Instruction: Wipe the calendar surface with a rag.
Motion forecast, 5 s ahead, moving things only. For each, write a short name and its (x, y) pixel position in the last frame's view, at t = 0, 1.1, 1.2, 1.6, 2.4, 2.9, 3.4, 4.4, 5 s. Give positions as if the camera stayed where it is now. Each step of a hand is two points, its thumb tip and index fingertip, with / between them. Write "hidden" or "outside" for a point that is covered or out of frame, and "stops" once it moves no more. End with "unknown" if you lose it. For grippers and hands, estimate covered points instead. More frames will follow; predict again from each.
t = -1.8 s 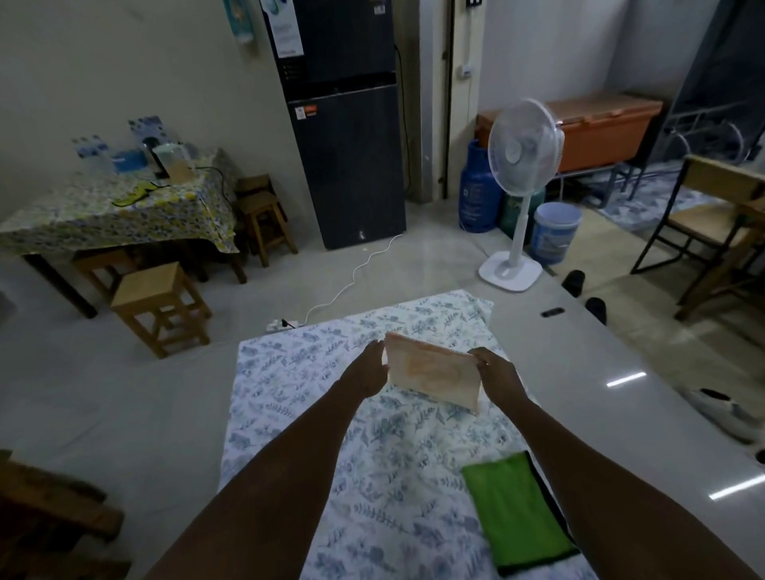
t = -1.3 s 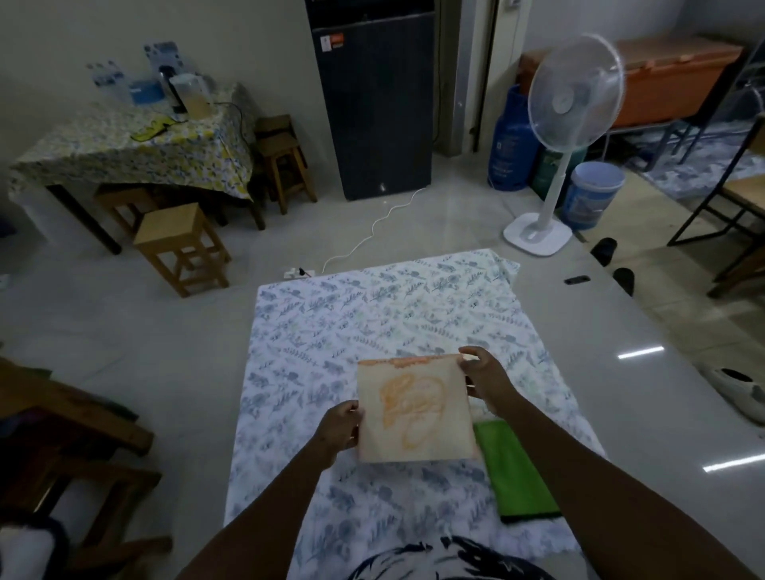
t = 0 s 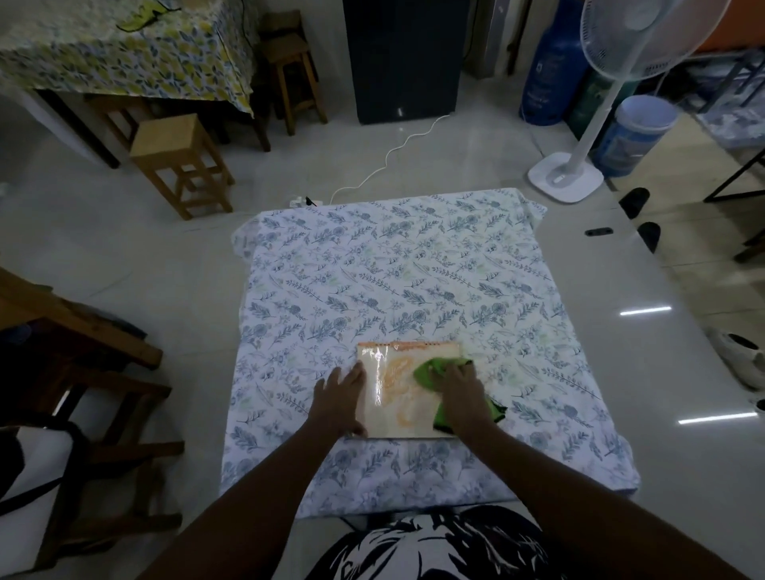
green rag with black trim: (452, 390) (417, 406) (411, 377) (406, 392) (364, 423) (375, 429) (363, 424) (373, 425) (362, 414)
left hand: (365, 436)/(359, 367) (360, 432)/(360, 368) (361, 431)/(359, 368) (368, 437)/(347, 368) (367, 431)/(331, 374) stops
right hand: (446, 396)/(439, 368) (418, 410)/(400, 387) (417, 381)/(402, 359) (421, 398)/(398, 374) (390, 435)/(364, 412) (400, 442)/(373, 419) (391, 436)/(365, 412) (401, 450)/(375, 437) (387, 428)/(363, 405)

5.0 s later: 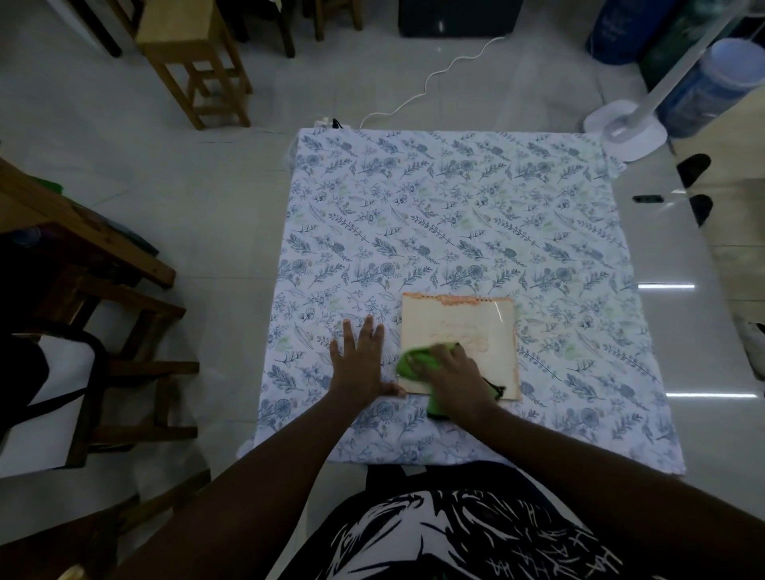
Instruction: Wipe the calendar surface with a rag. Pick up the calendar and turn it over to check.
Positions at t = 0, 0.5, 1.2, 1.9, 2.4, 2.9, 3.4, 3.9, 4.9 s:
cream and orange desk calendar: (459, 346) (460, 344) (458, 346) (459, 346) (462, 346) (459, 348) (466, 336) (486, 278) (399, 181)
green rag with black trim: (438, 378) (425, 337) (481, 363) (503, 354) (552, 365) stops
left hand: (409, 394)/(376, 324) (409, 394)/(377, 324) (410, 379)/(416, 329) (410, 384)/(426, 332) (434, 397)/(426, 335) (418, 339)/(402, 329) (414, 298)/(409, 306) (430, 235)/(434, 264) (337, 137)/(338, 140)
right hand: (432, 385)/(410, 359) (429, 346)/(402, 321) (482, 371)/(469, 338) (499, 369)/(493, 331) (545, 381)/(552, 350) (505, 334)/(515, 327) (530, 292)/(527, 324) (562, 247)/(544, 275) (453, 141)/(450, 167)

